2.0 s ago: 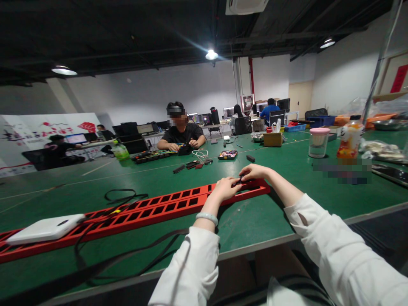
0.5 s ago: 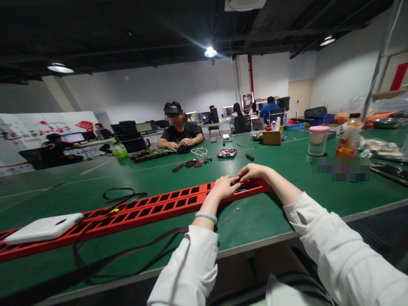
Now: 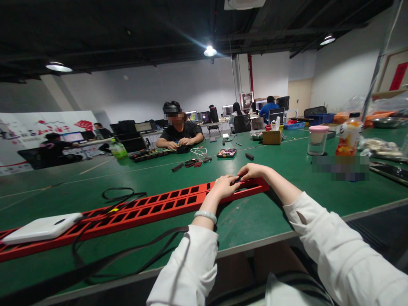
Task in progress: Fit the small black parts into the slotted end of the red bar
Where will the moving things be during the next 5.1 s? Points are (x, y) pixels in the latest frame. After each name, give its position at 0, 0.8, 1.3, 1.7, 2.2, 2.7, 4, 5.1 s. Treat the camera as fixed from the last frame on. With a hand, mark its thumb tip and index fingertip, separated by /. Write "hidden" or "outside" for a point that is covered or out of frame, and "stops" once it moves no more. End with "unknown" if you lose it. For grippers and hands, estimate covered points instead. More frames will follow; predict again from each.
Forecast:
right hand: (243, 181)/(238, 178) (246, 171)/(240, 170) (240, 174)/(239, 175) (239, 173)/(239, 176) (241, 171)/(238, 170) (242, 175)/(240, 172) (244, 176)/(242, 171) (245, 181)/(242, 175)

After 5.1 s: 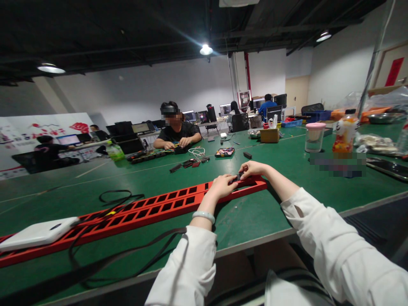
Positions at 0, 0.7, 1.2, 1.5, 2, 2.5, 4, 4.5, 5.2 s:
small black plastic part: (238, 177) (237, 178) (235, 179) (238, 177) (238, 177) (237, 178) (234, 178) (230, 178) (227, 179)
left hand: (239, 184)/(238, 177) (239, 184)/(238, 177) (239, 183)/(238, 177) (239, 183)/(238, 177) (239, 184)/(238, 177) (239, 183)/(239, 177) (237, 183)/(232, 170) (228, 178)/(230, 176) (228, 179)/(226, 182)
right hand: (242, 180)/(240, 175) (242, 178)/(239, 176) (240, 176)/(243, 179) (240, 169)/(240, 171) (237, 172)/(241, 174) (235, 173)/(240, 176) (244, 168)/(244, 167) (233, 177)/(231, 175) (231, 185)/(230, 185)

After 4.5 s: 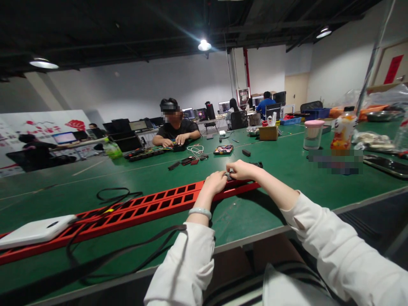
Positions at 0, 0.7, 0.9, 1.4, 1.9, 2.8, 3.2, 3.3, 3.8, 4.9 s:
left hand: (226, 176)/(228, 174) (227, 177)/(225, 179) (227, 177)/(225, 180) (227, 177)/(224, 180) (227, 177)/(224, 179) (229, 178)/(227, 177) (231, 182)/(224, 175) stops
right hand: (232, 174)/(229, 173) (229, 182)/(228, 182) (229, 182)/(228, 182) (228, 182)/(229, 184) (228, 183)/(229, 185) (221, 178)/(230, 173) (250, 155)/(253, 155) (256, 156)/(257, 156) (248, 163)/(249, 164) (248, 160)/(246, 159)

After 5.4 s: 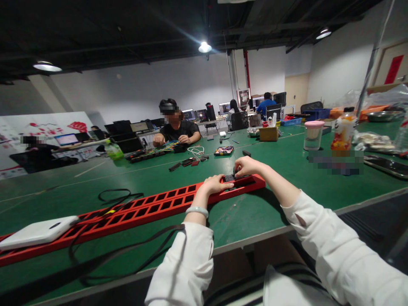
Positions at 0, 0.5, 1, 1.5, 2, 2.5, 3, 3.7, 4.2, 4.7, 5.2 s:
small black plastic part: hidden hidden hidden hidden hidden hidden hidden hidden hidden (243, 159) (237, 171)
right hand: (238, 177)/(236, 171) (239, 190)/(234, 182) (238, 190)/(233, 182) (238, 191)/(233, 181) (237, 191)/(233, 182) (237, 191)/(234, 184) (244, 170)/(239, 170) (248, 167)/(244, 165) (246, 169)/(244, 170) (246, 165)/(242, 163) (237, 182)/(237, 173)

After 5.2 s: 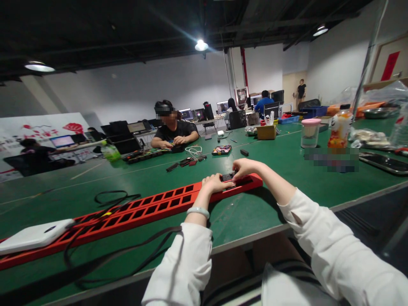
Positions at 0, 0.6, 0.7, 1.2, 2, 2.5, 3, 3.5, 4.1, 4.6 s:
right hand: (234, 182)/(234, 172) (238, 190)/(236, 182) (239, 190)/(236, 180) (237, 190)/(235, 181) (235, 192)/(233, 181) (234, 193)/(233, 181) (235, 194)/(233, 184) (249, 161)/(248, 161) (259, 163)/(254, 158) (260, 168)/(257, 166)

